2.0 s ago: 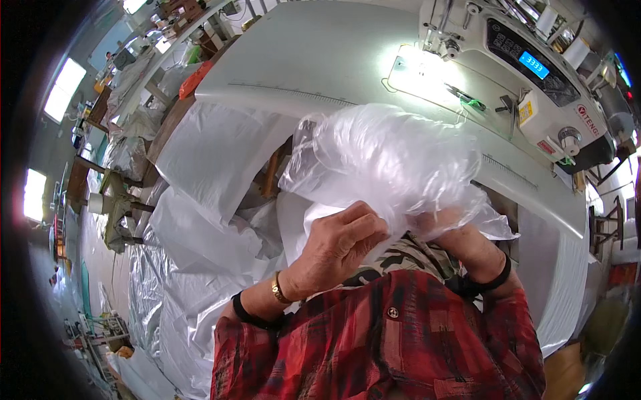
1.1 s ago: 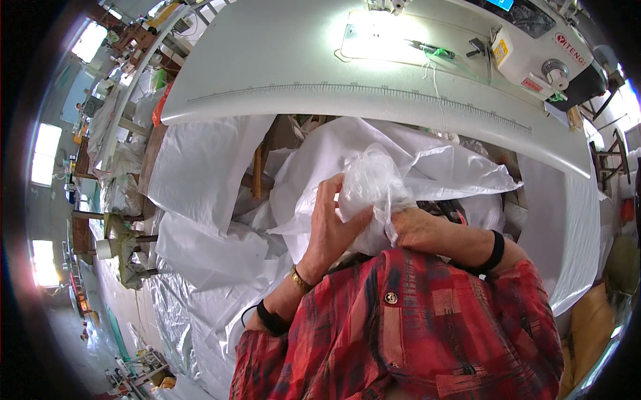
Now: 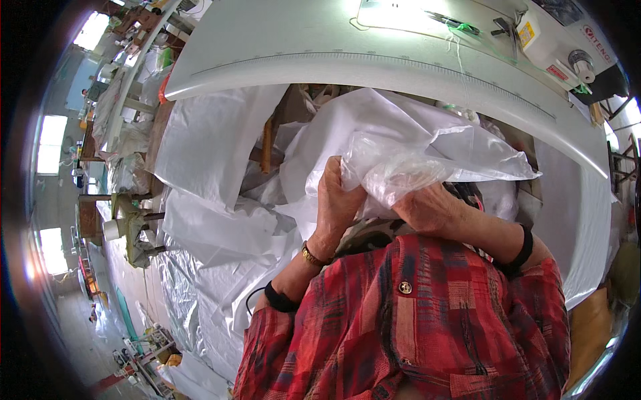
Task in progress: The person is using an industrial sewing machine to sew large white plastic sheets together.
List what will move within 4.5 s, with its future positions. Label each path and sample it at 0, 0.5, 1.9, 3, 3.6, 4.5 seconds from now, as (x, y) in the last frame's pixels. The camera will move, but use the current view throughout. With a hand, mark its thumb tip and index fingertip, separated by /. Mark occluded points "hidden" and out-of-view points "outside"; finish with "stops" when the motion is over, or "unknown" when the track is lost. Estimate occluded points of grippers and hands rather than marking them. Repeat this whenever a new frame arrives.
bundled clear plastic bag: (389, 172) (373, 166) (374, 118) hidden hidden hidden
white woven plastic sack: (371, 120) (371, 120) (371, 120) (371, 120) (371, 120) (378, 141)
left hand: (365, 176)/(357, 168) (372, 181)/(356, 166) (398, 232)/(377, 205) (396, 179)/(409, 162) (321, 180)/(325, 168) (282, 229)/(278, 217)
right hand: (390, 205)/(381, 184) (389, 199)/(380, 186) (394, 124)/(410, 117) unknown

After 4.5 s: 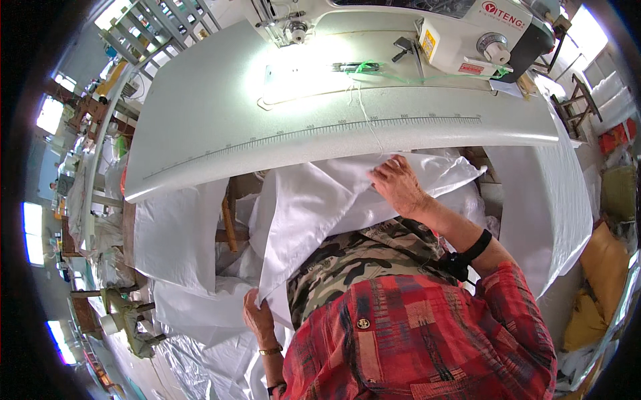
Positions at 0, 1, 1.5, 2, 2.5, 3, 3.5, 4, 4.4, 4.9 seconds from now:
white woven plastic sack: (320, 200) (395, 180) (354, 191) (374, 185) (367, 182) (361, 185) (462, 203) stops
large clear plastic liner: hidden hidden hidden hidden (457, 277) (454, 272) (531, 257) (542, 217) (390, 103) (469, 173)
left hand: (262, 301)/(255, 291) (230, 81)/(213, 77) (254, 122)/(244, 116) (259, 108)/(250, 102) (232, 110)/(220, 96) (205, 128)/(196, 109) (284, 101)/(275, 67) (507, 135)/(510, 120) (109, 87)/(111, 78) (92, 93)/(106, 65)
right hand: (377, 186)/(367, 167) (422, 185)/(420, 187) (453, 266)/(457, 263) (467, 276)/(470, 275) (466, 279)/(469, 275) (468, 274)/(470, 276) (572, 249)/(571, 231) (608, 194)/(606, 142) (465, 241)/(489, 197) (571, 110)/(564, 92)

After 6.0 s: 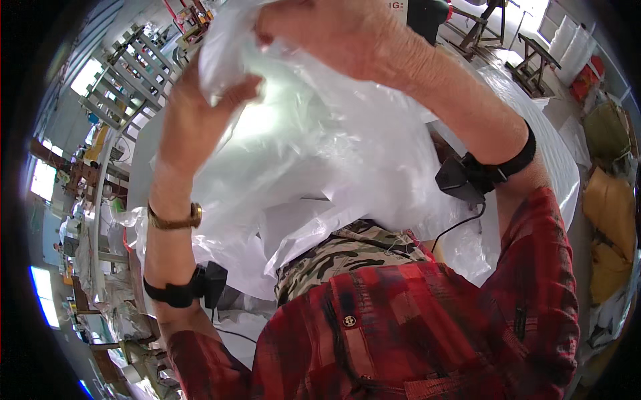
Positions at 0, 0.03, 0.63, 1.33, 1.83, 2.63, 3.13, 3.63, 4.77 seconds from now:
large clear plastic liner: (320, 140) (315, 141) (223, 246) (241, 181) (245, 210) (251, 199) (247, 209) (221, 220) (219, 239)
left hand: (232, 108)/(211, 50) (246, 98)/(222, 46) (88, 254)/(76, 244) (84, 181)/(87, 166) (236, 225)/(222, 181) (193, 211)/(199, 212) (226, 220)/(230, 232) (158, 264)/(153, 254) (150, 248)/(165, 260)
right hand: (291, 32)/(305, 21) (258, 38)/(276, 17) (377, 242)/(369, 222) (305, 167)/(306, 145) (304, 207)/(282, 173) (310, 111)/(293, 118) (291, 178)/(292, 183) (302, 159)/(299, 176) (323, 201)/(341, 204)

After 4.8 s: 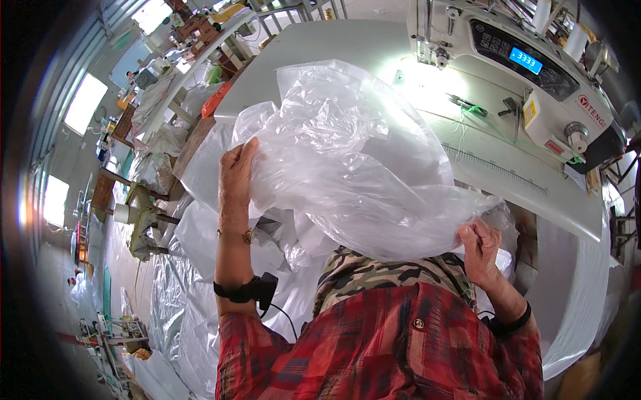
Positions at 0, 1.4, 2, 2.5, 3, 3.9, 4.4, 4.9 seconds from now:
large clear plastic liner: (340, 185) (347, 198) (327, 225) (322, 241) (360, 214) (298, 245) (309, 218) (294, 180)
left hand: (253, 138)/(260, 160) (432, 233)/(418, 219) (419, 211)/(416, 217) (413, 219)/(413, 222) (287, 169)/(294, 166) (421, 141)/(409, 135) (328, 252)/(278, 192) (332, 252)/(306, 230)
right hand: (460, 227)/(467, 238) (415, 247)/(435, 244) (427, 224)/(436, 217) (422, 228)/(428, 211) (475, 210)/(476, 214) (445, 166)/(469, 101) (325, 119)/(327, 136) outside/(339, 2)

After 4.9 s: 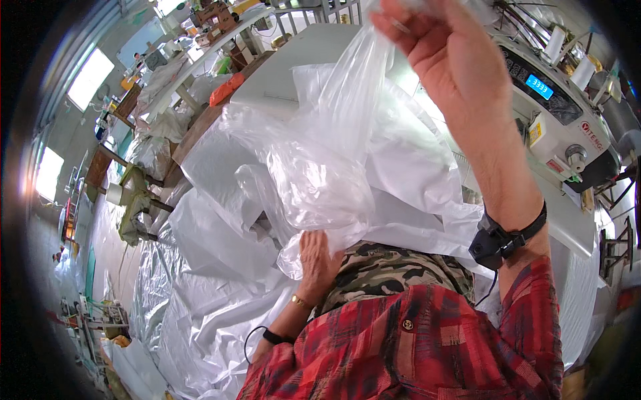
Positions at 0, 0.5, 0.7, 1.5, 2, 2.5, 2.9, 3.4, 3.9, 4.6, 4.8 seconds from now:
large clear plastic liner: (320, 170) (266, 149) (287, 142) (361, 147) (359, 113) (353, 116) (358, 168) (374, 179) (372, 187) (322, 209) (331, 218)
left hand: (338, 250)/(315, 226) (196, 249)/(190, 225) (141, 240)/(131, 225) (339, 104)/(335, 125) (281, 10)/(292, 29) outside/(221, 10) (193, 20)/(186, 31) (235, 9)/(229, 18) (307, 243)/(311, 244) (118, 171)/(116, 170) (143, 148)/(145, 128)
right hand: (425, 2)/(407, 11) (486, 69)/(476, 68) (517, 116)/(509, 116) (467, 111)/(490, 32) (394, 199)/(380, 171) (435, 236)/(421, 225) (505, 290)/(505, 288) (393, 273)/(378, 258) (386, 257)/(387, 252) (499, 320)/(499, 317) (481, 249)/(475, 229)

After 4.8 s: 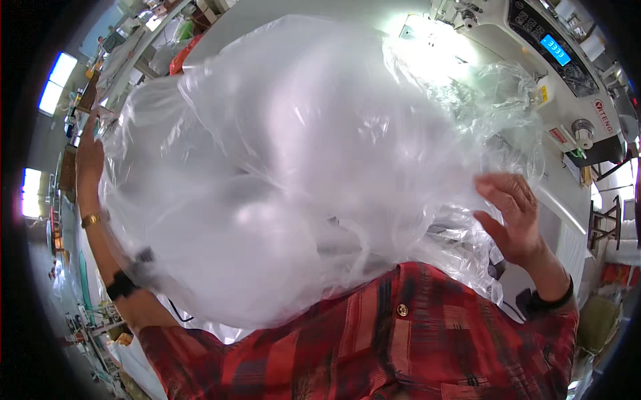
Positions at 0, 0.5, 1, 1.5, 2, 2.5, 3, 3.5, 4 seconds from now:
white woven plastic sack: (335, 115) (335, 115) (335, 115) (330, 92) (420, 114) (442, 101) (442, 101) (397, 128) (398, 119)
large clear plastic liner: (306, 180) (337, 172) (324, 174) (342, 170) (382, 180) (420, 194) (419, 186) (384, 179) (393, 180)
left hand: (96, 143)/(95, 120) (292, 188)/(292, 154) (238, 180)/(237, 167) (282, 100)/(282, 111) (397, 56)/(387, 49) (474, 176)/(472, 148) (463, 108)/(442, 54) (422, 61)/(406, 65) (399, 54)/(388, 54)
right hand: (480, 224)/(475, 201) (406, 209)/(404, 201) (357, 60)/(359, 60) (396, 76)/(399, 78) (464, 189)/(454, 193) (504, 175)/(500, 177) (508, 172)/(487, 175) (437, 234)/(438, 208) (466, 127)/(476, 107)

